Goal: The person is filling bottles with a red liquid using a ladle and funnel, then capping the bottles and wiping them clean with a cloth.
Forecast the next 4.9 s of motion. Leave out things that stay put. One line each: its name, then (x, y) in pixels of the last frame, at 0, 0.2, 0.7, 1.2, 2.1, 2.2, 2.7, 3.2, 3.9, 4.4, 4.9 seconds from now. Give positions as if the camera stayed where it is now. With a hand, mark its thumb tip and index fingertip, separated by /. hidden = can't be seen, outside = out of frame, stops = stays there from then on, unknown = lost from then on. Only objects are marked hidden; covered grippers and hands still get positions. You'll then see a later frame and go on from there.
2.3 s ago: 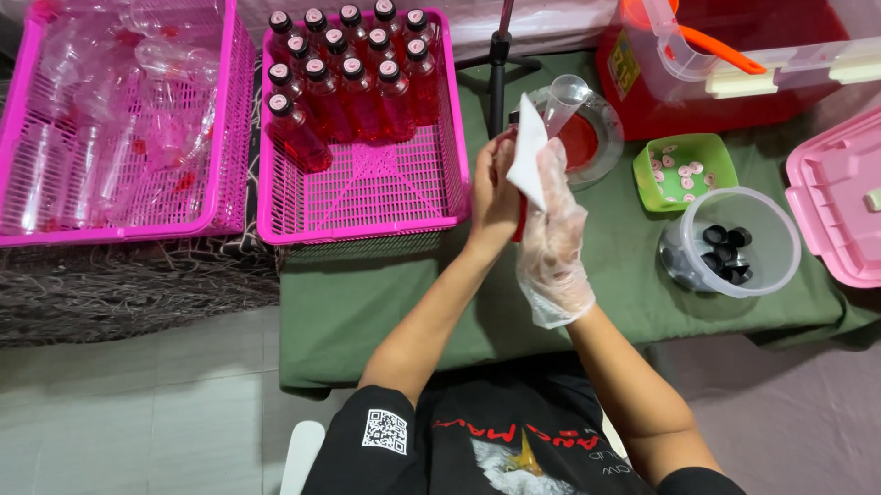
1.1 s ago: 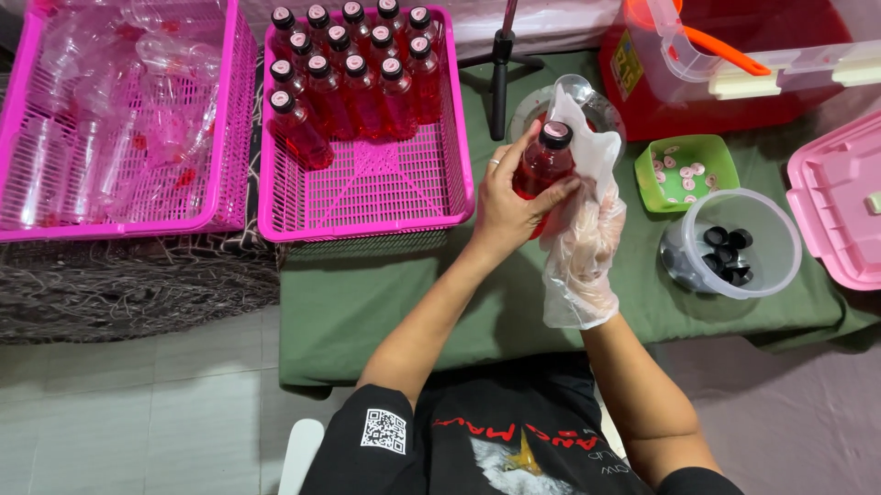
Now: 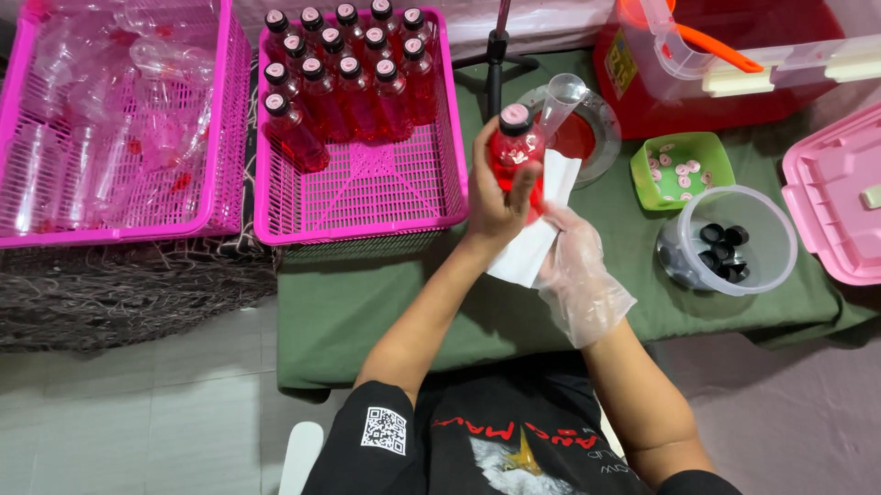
capped bottle of red liquid: (516, 162) (532, 164) (509, 157) (533, 166) (514, 179) (508, 166) (506, 157) (507, 160) (493, 147) (367, 117) (339, 126)
white paper cloth: (537, 223) (546, 218) (564, 207) (577, 160) (533, 151) (530, 163) (564, 216) (596, 252) (607, 240) stops
left hand: (545, 170)/(509, 118) (580, 189)/(520, 124) (554, 170)/(504, 128) (559, 166)/(510, 122) (523, 163)/(501, 115) (520, 151)/(504, 121) (502, 139)/(484, 127) (505, 143)/(486, 118) (511, 147)/(482, 113) (398, 126)/(354, 91) (349, 138)/(327, 120)
right hand: (534, 200)/(533, 190) (548, 198)/(545, 182) (581, 194)/(579, 185) (568, 162)/(568, 167) (549, 184)/(543, 144) (547, 192)/(538, 154) (579, 207)/(571, 183) (618, 231)/(620, 243) (497, 194)/(508, 137) (379, 148)/(374, 116) (351, 148)/(362, 142)

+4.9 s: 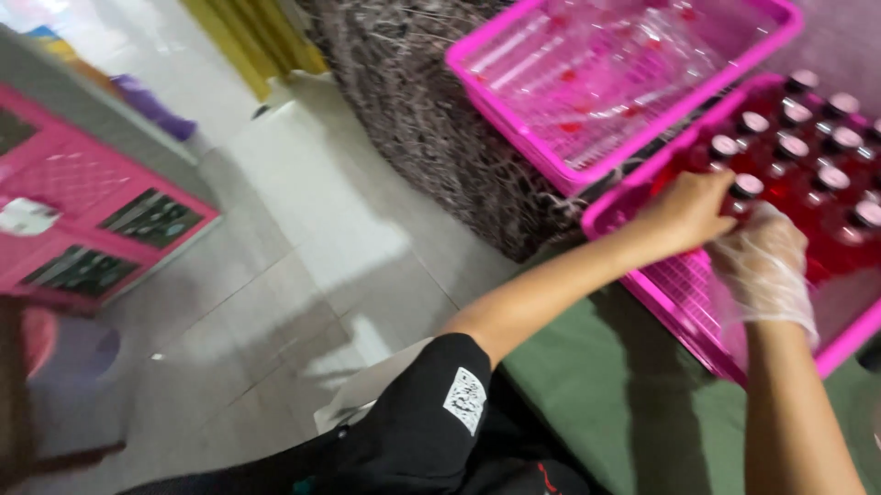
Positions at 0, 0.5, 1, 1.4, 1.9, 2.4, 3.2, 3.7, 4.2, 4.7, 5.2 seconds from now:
capped bottle of red liquid: (736, 206) (752, 192) (759, 190) (748, 197) stops
empty clear bottle: hidden hidden hidden hidden hidden hidden outside outside outside outside (879, 399)
left hand: (727, 221)/(728, 190) (748, 206)/(745, 166) (740, 207)/(742, 173) (709, 140)/(698, 146) (562, 126)/(575, 102) (570, 124)/(571, 78) outside outside outside (879, 428)/outside (874, 430)/outside
right hand: (722, 231)/(735, 235) (725, 223)/(736, 201) (740, 225)/(754, 228) (700, 193)/(710, 198) (654, 181)/(671, 177) (723, 225)/(746, 217) outside outside outside outside outside

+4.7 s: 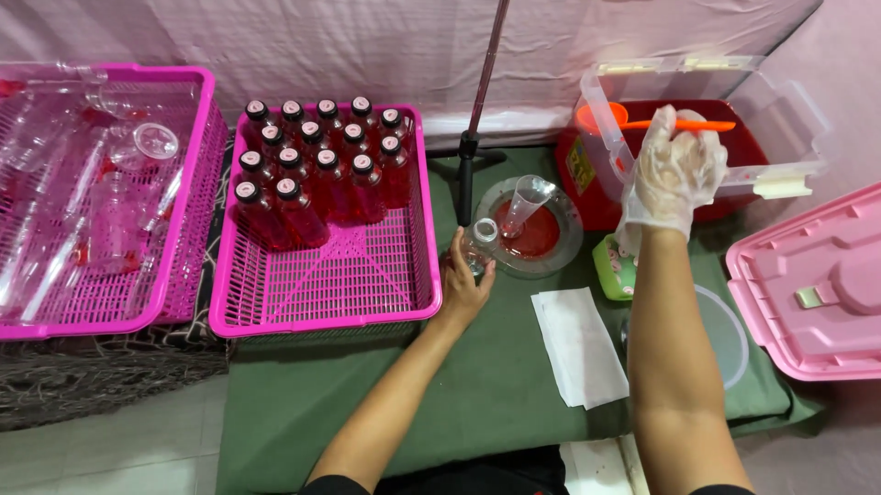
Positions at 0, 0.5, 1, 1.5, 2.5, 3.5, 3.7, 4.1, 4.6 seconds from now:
orange ladle: (655, 124) (676, 117) (689, 124) (720, 132) (732, 151) (651, 212) (645, 215) (639, 217) (634, 216)
right hand: (673, 123)/(667, 131) (678, 115)/(662, 120) (690, 117)/(655, 144) (734, 128)/(714, 122) (798, 150)/(820, 149) (666, 202)/(642, 199) (661, 204)/(638, 203) (655, 208)/(630, 203) (646, 209)/(626, 200)

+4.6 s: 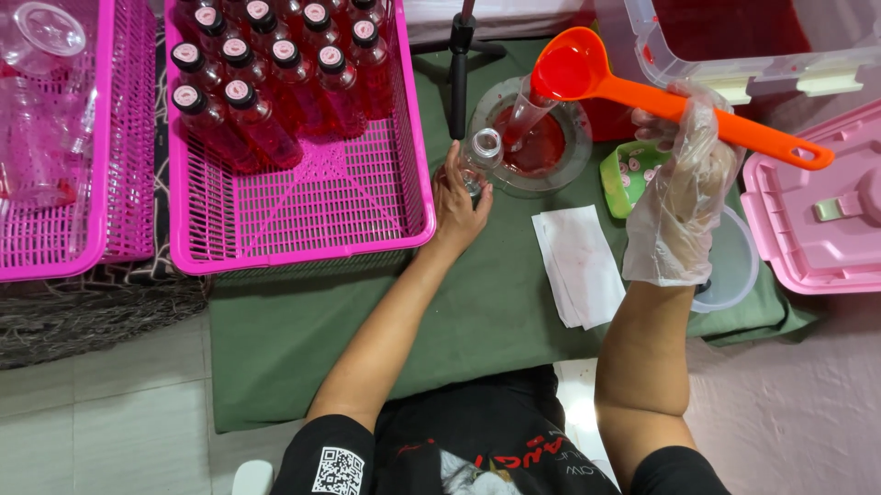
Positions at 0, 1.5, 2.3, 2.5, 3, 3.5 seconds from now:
orange ladle: (677, 107) (671, 119) (725, 99) (800, 45) (747, 28) (750, 34)
right hand: (699, 96)/(669, 87) (692, 129)/(676, 96) (760, 102)/(739, 66) (839, 54)/(808, 21) (756, 61)/(762, 16) (752, 41)/(742, 31)

